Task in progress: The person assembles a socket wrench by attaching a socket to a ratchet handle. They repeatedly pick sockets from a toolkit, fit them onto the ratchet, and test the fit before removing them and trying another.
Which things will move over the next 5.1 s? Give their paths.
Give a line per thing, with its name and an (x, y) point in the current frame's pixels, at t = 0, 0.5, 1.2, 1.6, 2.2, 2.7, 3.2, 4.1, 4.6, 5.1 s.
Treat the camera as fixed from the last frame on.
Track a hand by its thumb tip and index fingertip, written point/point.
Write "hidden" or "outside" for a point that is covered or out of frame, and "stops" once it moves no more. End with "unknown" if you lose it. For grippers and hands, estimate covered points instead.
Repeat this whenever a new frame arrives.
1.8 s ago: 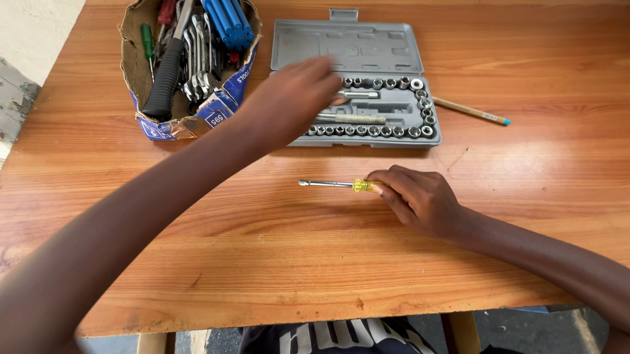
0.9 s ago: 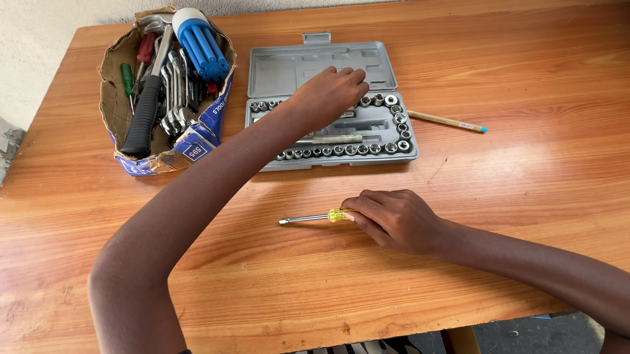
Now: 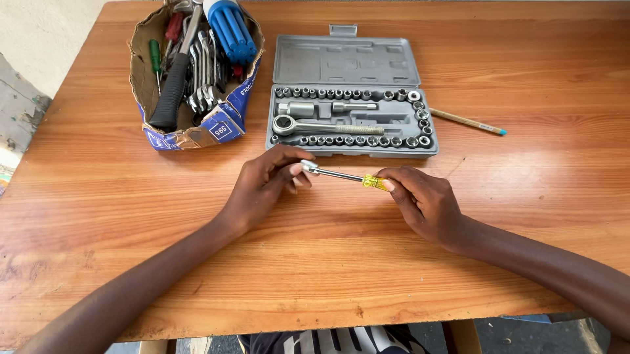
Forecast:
yellow-handled socket driver: (367, 180) (365, 182) (366, 183) (365, 184) (352, 190) (350, 200) (350, 200) (366, 184) (358, 192) (359, 193)
small chrome socket: (308, 166) (297, 168) (301, 173) (304, 176) (314, 114) (376, 91) (376, 94) (376, 99) stops
small chrome socket: (389, 94) (389, 94) (389, 94) (389, 94) (389, 94) (389, 94) (386, 94) (287, 138) (286, 188) (289, 191)
left hand: (297, 166)/(308, 158) (288, 167)/(300, 160) (293, 178)/(302, 168) (295, 182)/(303, 168) (301, 127)/(307, 117) (382, 87)/(380, 86) (377, 98)/(384, 89) (277, 139)/(288, 127) (275, 187)/(290, 180) (280, 194)/(291, 183)
right hand: (390, 182)/(382, 172) (386, 183)/(379, 176) (385, 185)/(379, 177) (385, 186)/(378, 175) (374, 193)/(368, 183) (366, 201)/(363, 193) (367, 204)/(362, 192) (389, 186)/(379, 176) (379, 197)/(371, 184) (380, 196)/(372, 184)

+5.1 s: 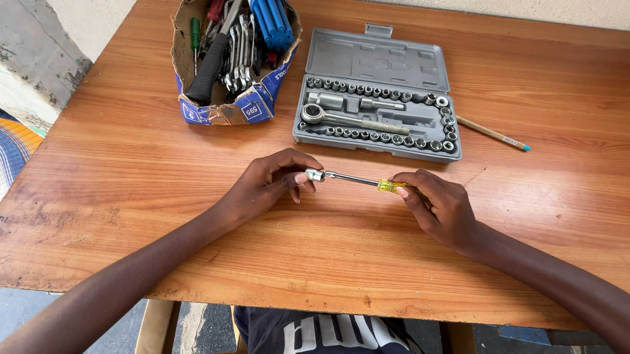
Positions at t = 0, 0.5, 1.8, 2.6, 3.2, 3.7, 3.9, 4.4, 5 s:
yellow-handled socket driver: (383, 185) (381, 188) (373, 198) (376, 198) (377, 199) (376, 201) (377, 199) (387, 178) (386, 183)
small chrome socket: (315, 175) (315, 179) (418, 88) hidden hidden hidden hidden (418, 98) (418, 98)
chrome socket adapter: (430, 98) (430, 98) (430, 98) (430, 98) (430, 98) (432, 96) (427, 83) (319, 154) (323, 163)
left hand: (307, 176)/(318, 167) (305, 182)/(320, 170) (410, 85)/(421, 78) (417, 89)/(431, 90) (421, 93)/(435, 89) (433, 100)/(437, 88) (432, 87)/(433, 74) (313, 157)/(324, 146) (317, 165)/(320, 158)
right hand: (403, 191)/(397, 178) (399, 194)/(394, 180) (391, 203)/(387, 191) (389, 205)/(390, 193) (391, 205)/(391, 194) (388, 208)/(388, 196) (391, 204)/(390, 194) (409, 180)/(402, 171) (408, 186)/(400, 175)

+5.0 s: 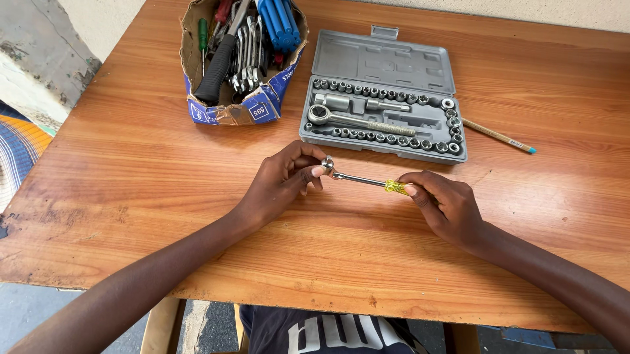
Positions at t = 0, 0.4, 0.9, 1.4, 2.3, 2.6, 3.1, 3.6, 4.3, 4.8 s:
yellow-handled socket driver: (390, 185) (386, 190) (388, 189) (388, 188) (388, 190) (388, 192) (386, 194) (389, 189) (392, 186) (397, 173)
chrome socket adapter: (327, 165) (326, 164) (320, 161) (333, 179) (335, 183) (335, 185) (333, 187) (331, 181) (340, 190) (333, 172)
left hand: (321, 167)/(324, 160) (322, 167)/(332, 157) (310, 157)/(320, 161) (333, 190)/(331, 172) (331, 194)/(334, 182) (332, 193)/(334, 182) (329, 193)/(334, 183) (325, 188)/(338, 170) (337, 195)/(347, 183) (330, 179)/(332, 168)
right hand: (411, 188)/(403, 178) (407, 193)/(399, 183) (408, 192)/(401, 181) (408, 192)/(402, 181) (407, 195)/(400, 184) (405, 198)/(400, 185) (401, 200)/(398, 188) (406, 193)/(401, 184) (407, 176)/(395, 189) (414, 168)/(399, 178)

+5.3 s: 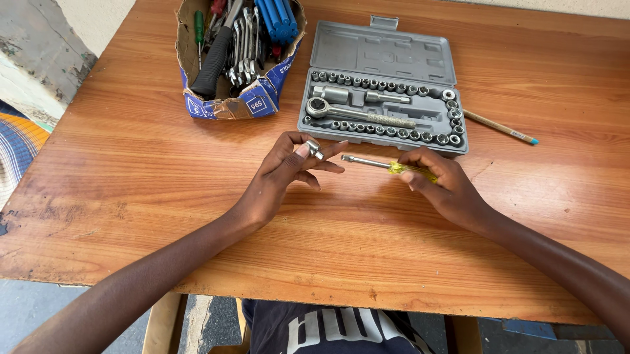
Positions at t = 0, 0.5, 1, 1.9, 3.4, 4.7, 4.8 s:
yellow-handled socket driver: (394, 167) (388, 171) (385, 180) (391, 181) (390, 196) (408, 189) (404, 197)
chrome socket adapter: (313, 149) (313, 153) (329, 182) (327, 180) (328, 190) (335, 183) (337, 183)
left hand: (304, 142)/(316, 146) (300, 144)/(312, 148) (331, 191)/(336, 172) (326, 189)/(333, 169) (338, 203)/(338, 185) (333, 189)/(357, 175) (334, 191)/(357, 179)
right hand: (404, 174)/(399, 168) (396, 183)/(396, 168) (393, 189)/(392, 173) (401, 189)/(402, 176) (391, 206)/(395, 190) (413, 195)/(413, 185) (407, 200)/(408, 190)

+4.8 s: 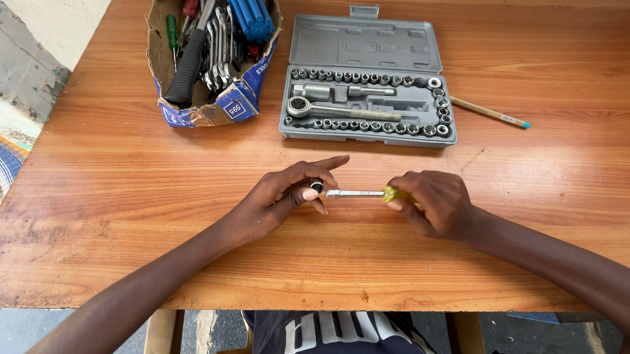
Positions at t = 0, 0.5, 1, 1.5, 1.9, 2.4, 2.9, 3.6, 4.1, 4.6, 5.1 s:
yellow-handled socket driver: (388, 194) (384, 195) (382, 184) (388, 182) (401, 195) (385, 176) (386, 187) (369, 192) (392, 199) (377, 192) (381, 184)
chrome socket adapter: (316, 186) (316, 196) (312, 179) (301, 169) (308, 178) (306, 174) (307, 175) (306, 177) (305, 178) (306, 180) (317, 209)
left hand: (314, 194)/(336, 180) (316, 209)/(322, 188) (312, 190)/(320, 172) (289, 163)/(307, 160) (304, 171)/(314, 176) (305, 172)/(309, 169) (310, 177)/(309, 177) (306, 176)/(308, 177) (306, 176)/(306, 180) (314, 191)/(306, 183) (322, 225)/(308, 204)
right hand: (391, 197)/(392, 186) (388, 200)/(391, 188) (388, 191)/(388, 180) (392, 190)/(393, 175) (397, 193)/(396, 181) (391, 181)/(390, 174) (389, 194)/(386, 179) (382, 204)/(382, 187) (388, 199)/(396, 188) (381, 203)/(384, 184) (384, 194)/(388, 179)

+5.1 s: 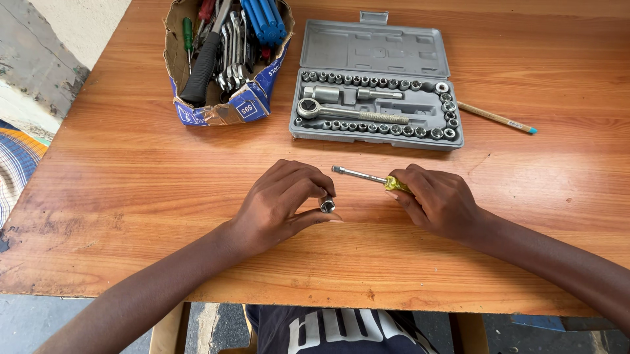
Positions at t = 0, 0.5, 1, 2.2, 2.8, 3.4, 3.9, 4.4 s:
yellow-handled socket driver: (390, 183) (387, 198) (383, 201) (386, 181) (375, 185) (376, 186) (369, 184) (364, 186)
chrome socket adapter: (327, 205) (323, 201) (323, 198) (315, 166) (319, 183) (366, 83) (317, 128) (270, 170)
left hand: (332, 221)/(318, 200) (330, 217)/(315, 198) (327, 212)/(318, 196) (313, 168)/(323, 153) (327, 198)/(324, 178) (357, 89)/(378, 78) (286, 91)/(292, 71) (271, 180)/(275, 164)
right hand: (393, 193)/(397, 178) (392, 207)/(391, 191) (388, 210)/(389, 193) (389, 194)/(391, 177) (383, 196)/(382, 178) (383, 196)/(382, 181) (381, 194)/(378, 179) (372, 204)/(370, 169)

